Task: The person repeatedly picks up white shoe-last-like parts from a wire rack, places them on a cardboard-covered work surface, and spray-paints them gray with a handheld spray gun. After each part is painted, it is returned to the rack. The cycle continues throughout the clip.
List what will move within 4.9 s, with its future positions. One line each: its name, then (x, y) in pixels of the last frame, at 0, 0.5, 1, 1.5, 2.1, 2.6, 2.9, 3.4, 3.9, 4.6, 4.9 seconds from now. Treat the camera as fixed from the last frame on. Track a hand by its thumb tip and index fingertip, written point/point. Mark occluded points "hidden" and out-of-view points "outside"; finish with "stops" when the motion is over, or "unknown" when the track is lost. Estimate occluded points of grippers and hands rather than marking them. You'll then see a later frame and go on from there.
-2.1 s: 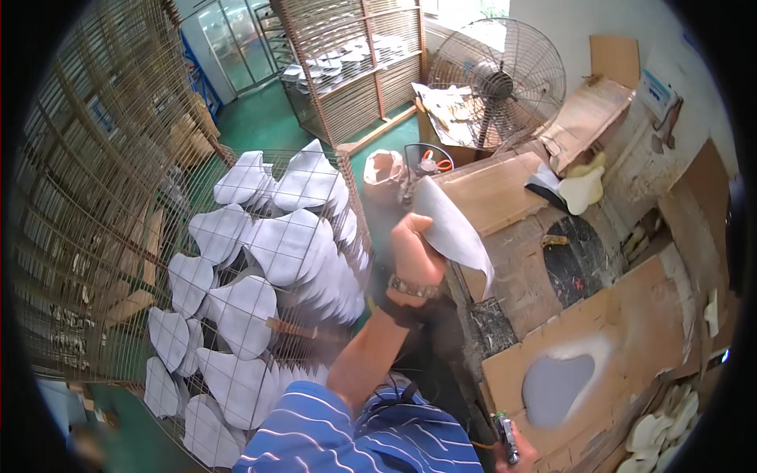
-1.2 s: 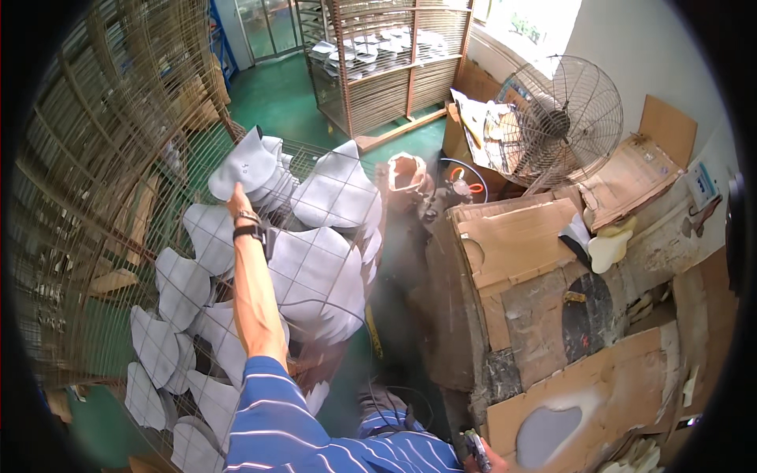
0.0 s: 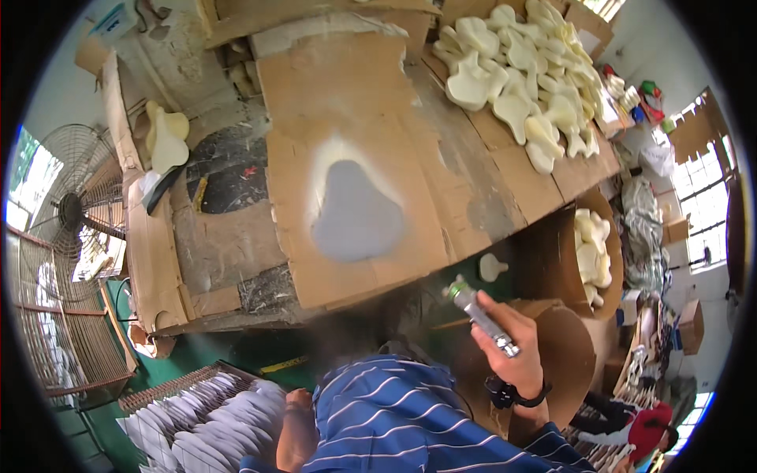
metal spray gun: (480, 315) (481, 299) (488, 320) (471, 304) (474, 312) (475, 340) (504, 322) (495, 319) (492, 330) (496, 341) (506, 336)
left hand: (306, 392)/(308, 397) (293, 355)/(290, 350) (299, 372)/(299, 369) (294, 360)/(292, 357) (297, 365)/(297, 361) (302, 361)/(301, 358) (301, 361)/(300, 357) (301, 363)/(300, 360) (301, 361)/(301, 357) (296, 344)/(295, 340) (306, 283)/(302, 278)
right hand: (477, 333)/(482, 296) (478, 319)/(480, 280) (489, 335)/(488, 302) (468, 316)/(474, 282) (468, 325)/(475, 291) (476, 356)/(474, 321) (499, 336)/(503, 307) (490, 335)/(494, 301) (493, 345)/(494, 308) (497, 356)/(497, 321) (505, 348)/(508, 316)

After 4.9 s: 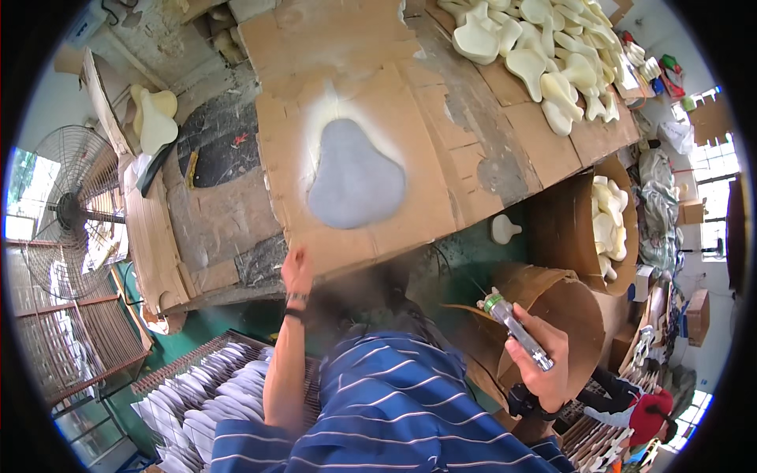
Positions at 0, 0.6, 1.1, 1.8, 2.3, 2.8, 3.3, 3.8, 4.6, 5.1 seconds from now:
metal spray gun: (515, 329) (488, 294) (452, 256) (431, 221) (393, 267) (386, 280) (385, 291) (443, 303) (491, 291) (523, 305)
gray saddle-shaped sheet: (354, 179) (364, 166) (312, 84) outside outside outside outside hidden hidden hidden
left hand: (307, 251)/(304, 245) (315, 197)/(308, 193) (205, 172)/(204, 144) outside/(193, 472) outside outside outside (296, 332)/(297, 328) (301, 339)/(300, 336) (311, 347)/(311, 343)
right hand: (512, 342)/(518, 306) (487, 308)/(491, 277) (454, 267)/(450, 241) (431, 233)/(420, 219) (400, 280)/(396, 267) (396, 286)/(377, 275) (396, 302)/(380, 289) (446, 319)/(444, 287) (488, 312)/(492, 269) (518, 324)/(522, 284)

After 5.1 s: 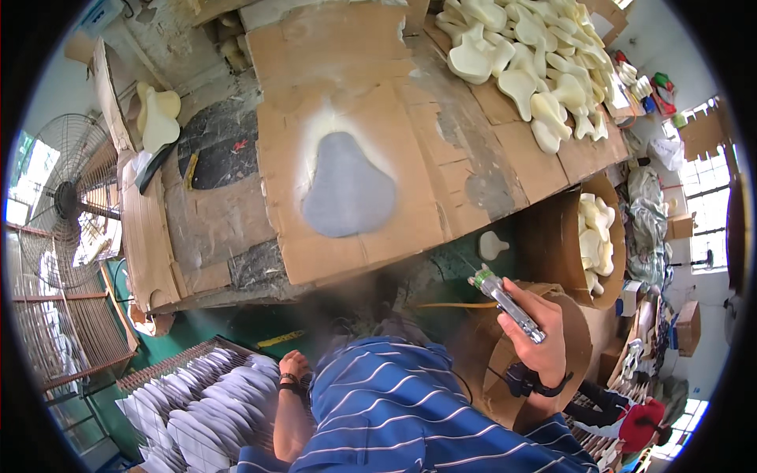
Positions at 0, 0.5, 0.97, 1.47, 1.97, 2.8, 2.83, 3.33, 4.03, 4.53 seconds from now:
metal spray gun: (506, 304) (466, 296) (484, 284) (481, 305) (497, 298) (495, 309) (496, 307) (500, 271) (432, 300) (344, 364)
gray saddle-shaped sheet: (347, 190) (347, 190) (347, 190) (347, 190) (347, 190) (347, 190) (347, 190) (348, 186) (216, 272) outside
left hand: (299, 353)/(299, 350) (295, 344)/(294, 341) (302, 353)/(301, 350) (295, 338)/(296, 336) (300, 347)/(299, 345) (309, 238)/(301, 231) (312, 236)/(303, 229) (313, 222)/(301, 215) (219, 337)/(205, 305) outside
right hand: (502, 322)/(505, 284) (466, 313)/(463, 272) (482, 300)/(483, 262) (484, 322)/(480, 280) (494, 320)/(492, 282) (506, 326)/(496, 286) (507, 323)/(498, 282) (507, 290)/(500, 251) (439, 310)/(424, 287) (360, 364)/(327, 362)

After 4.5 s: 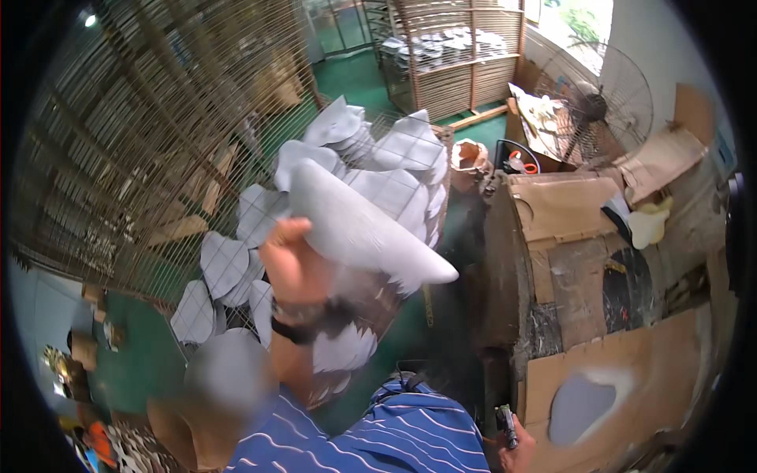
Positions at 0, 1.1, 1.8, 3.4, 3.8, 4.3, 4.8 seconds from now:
metal spray gun: (507, 426) (502, 455) outside outside outside outside outside
left hand: (300, 219)/(318, 187) (365, 203)/(366, 180) (452, 336)/(454, 331) (461, 321)/(461, 320) (441, 341)/(441, 341) (479, 347)/(481, 344) (554, 379)/(560, 369)
right hand: (506, 439)/(511, 412) (490, 463)/(513, 451) outside outside outside outside outside

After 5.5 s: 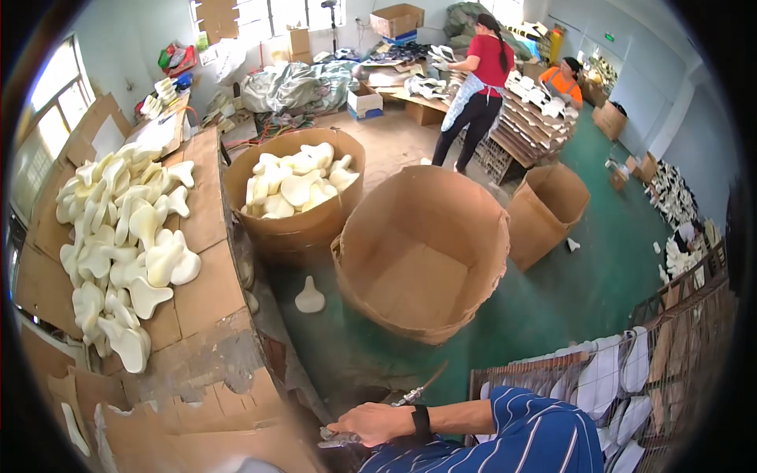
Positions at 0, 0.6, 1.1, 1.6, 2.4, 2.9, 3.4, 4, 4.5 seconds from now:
metal spray gun: (339, 436) (336, 419) (333, 422) outside outside outside outside outside outside
gray saddle-shaped sheet: outside outside outside hidden hidden (639, 406) hidden hidden hidden
right hand: (359, 436)/(328, 427) (359, 416)/(330, 413) (348, 416)/(330, 422) (356, 472)/outside outside outside outside (364, 466)/outside outside

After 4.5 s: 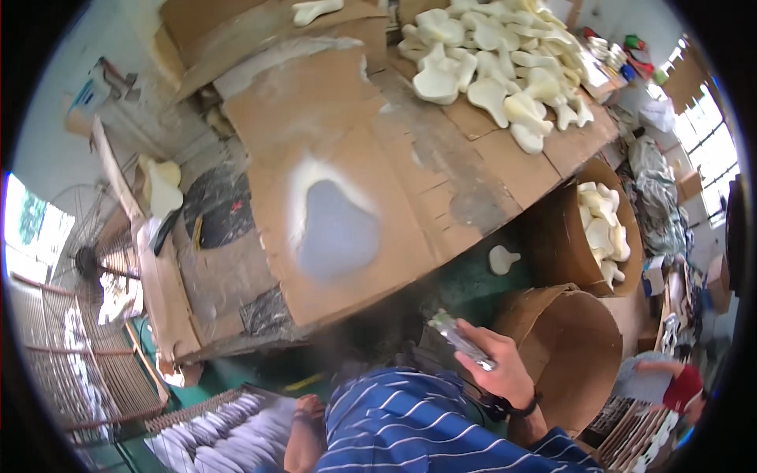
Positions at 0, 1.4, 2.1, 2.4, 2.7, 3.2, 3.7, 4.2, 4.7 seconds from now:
metal spray gun: (460, 339) (465, 311) (449, 322) (453, 328) (461, 328) (481, 338) (465, 347) (467, 345) (471, 350)
left hand: (312, 395)/(314, 393) (311, 381)/(311, 379) (317, 390)/(318, 387) (312, 381)/(311, 378) (316, 381)/(315, 378) (317, 381)/(317, 378) (315, 362)/(313, 358) (310, 304)/(308, 301) (313, 270)/(304, 261)
right hand: (459, 358)/(461, 323) (462, 323)/(463, 291) (453, 335)/(440, 299) (457, 337)/(447, 304) (464, 342)/(454, 305) (484, 351)/(476, 312) (467, 357)/(463, 325) (467, 364)/(464, 325) (471, 367)/(472, 328)

